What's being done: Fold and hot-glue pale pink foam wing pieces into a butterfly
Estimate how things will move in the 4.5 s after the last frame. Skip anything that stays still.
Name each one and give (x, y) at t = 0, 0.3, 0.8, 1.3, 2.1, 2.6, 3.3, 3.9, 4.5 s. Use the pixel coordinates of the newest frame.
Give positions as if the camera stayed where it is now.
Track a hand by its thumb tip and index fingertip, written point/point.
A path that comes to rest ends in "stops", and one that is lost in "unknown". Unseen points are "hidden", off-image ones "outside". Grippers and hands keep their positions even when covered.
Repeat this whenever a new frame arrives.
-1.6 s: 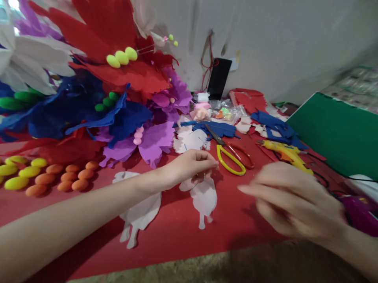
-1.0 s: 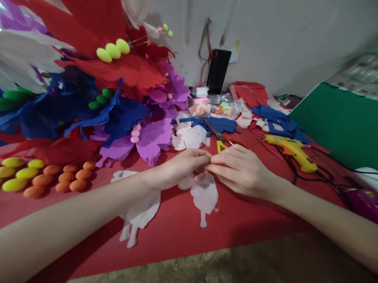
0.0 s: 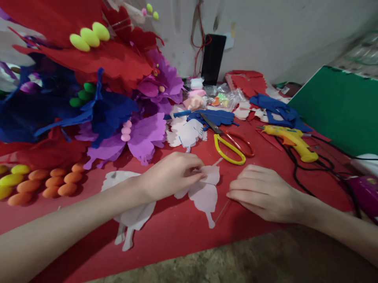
pale pink foam butterfly wing: (204, 191) (203, 183) (201, 186) (208, 193) stops
left hand: (203, 173)/(198, 181) (200, 172)/(199, 171) (191, 169)/(204, 173) (198, 189)/(199, 182) (194, 185)/(203, 192) (204, 207)/(208, 184) (204, 207)/(210, 182) (207, 211)/(214, 166) (208, 215)/(211, 175)
right hand: (239, 195)/(231, 199) (230, 207)/(223, 211) (236, 208)/(227, 212) (231, 186)/(225, 190) (226, 194)/(219, 195) (223, 202)/(217, 201) (223, 202)/(211, 195) (225, 204)/(211, 200) (225, 201)/(212, 199)

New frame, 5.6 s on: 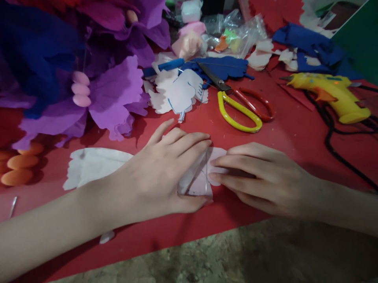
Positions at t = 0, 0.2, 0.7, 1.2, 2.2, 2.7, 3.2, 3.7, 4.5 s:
left hand: (209, 197)/(211, 151) (209, 197)/(209, 152) (209, 197)/(209, 151) (211, 199)/(207, 152) (210, 201)/(210, 152) (209, 202)/(209, 153) (201, 184)/(209, 150) (203, 189)/(210, 151) (210, 201)/(210, 145)

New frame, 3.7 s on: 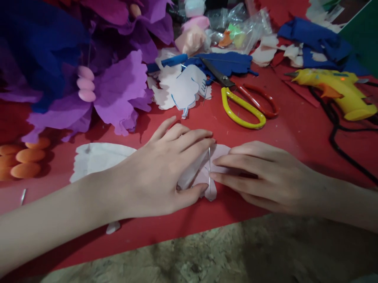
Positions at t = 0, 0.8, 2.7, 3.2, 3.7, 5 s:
yellow hot glue gun: (334, 86) (334, 86) hidden (285, 115) (278, 124) (282, 113)
left hand: (207, 183)/(213, 147) (213, 195)/(213, 141) stops

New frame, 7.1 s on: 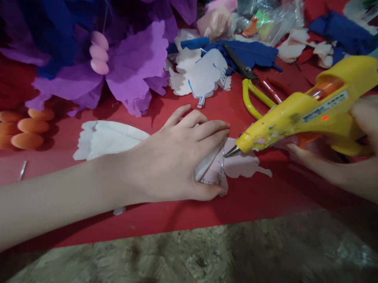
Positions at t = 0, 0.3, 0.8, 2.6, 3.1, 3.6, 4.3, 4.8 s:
pale pink foam butterfly wing: (226, 164) (227, 163) (226, 164) (227, 164) (227, 164) (229, 163) (256, 157) (243, 162)
yellow hot glue gun: hidden (320, 102) (313, 116) hidden hidden (308, 110) outside outside
left hand: (221, 186)/(225, 145) (223, 186)/(226, 140) (222, 187)/(225, 141) (222, 189)/(223, 139) (223, 189)/(224, 139) (225, 195)/(227, 137) unknown

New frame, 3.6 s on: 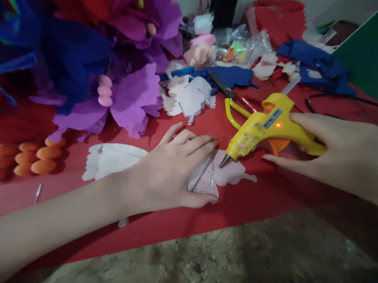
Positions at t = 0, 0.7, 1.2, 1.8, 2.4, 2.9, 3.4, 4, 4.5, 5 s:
pale pink foam butterfly wing: (217, 172) (229, 168) (227, 172) (224, 171) (227, 172) (224, 173) (222, 172) (222, 169) (220, 173) (223, 153)
yellow hot glue gun: (272, 126) (313, 96) (335, 76) (317, 92) (340, 93) stops
left hand: (216, 202)/(216, 149) (207, 130)/(199, 124) (214, 205)/(223, 166) (222, 219)/(219, 159) (227, 229)/(225, 163) (219, 235)/(230, 166) (214, 254)/(234, 187) (209, 182)/(205, 157) (206, 187)/(202, 159) (205, 149)/(193, 163)
right hand: (273, 156)/(275, 122) (308, 127)/(289, 113) (325, 90)/(307, 100) (294, 104)/(312, 108) (260, 165)/(235, 167) (258, 171)/(240, 178) (256, 170)/(241, 178) (242, 162)/(229, 152) (222, 148)/(226, 154) (231, 137)/(228, 128)

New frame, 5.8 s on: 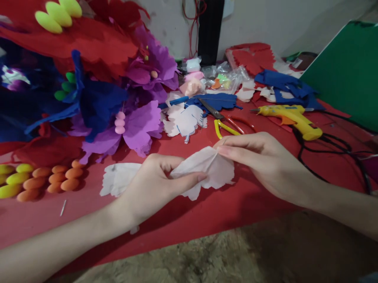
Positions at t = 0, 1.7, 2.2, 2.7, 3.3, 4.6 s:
pale pink foam butterfly wing: (207, 169) (209, 162) (211, 170) (209, 175) (208, 181) (207, 178)
left hand: (204, 176)/(189, 198) (201, 176)/(196, 190) (199, 170)/(177, 198) (205, 192)/(211, 188) (220, 229)/(217, 175) (200, 189)/(208, 196)

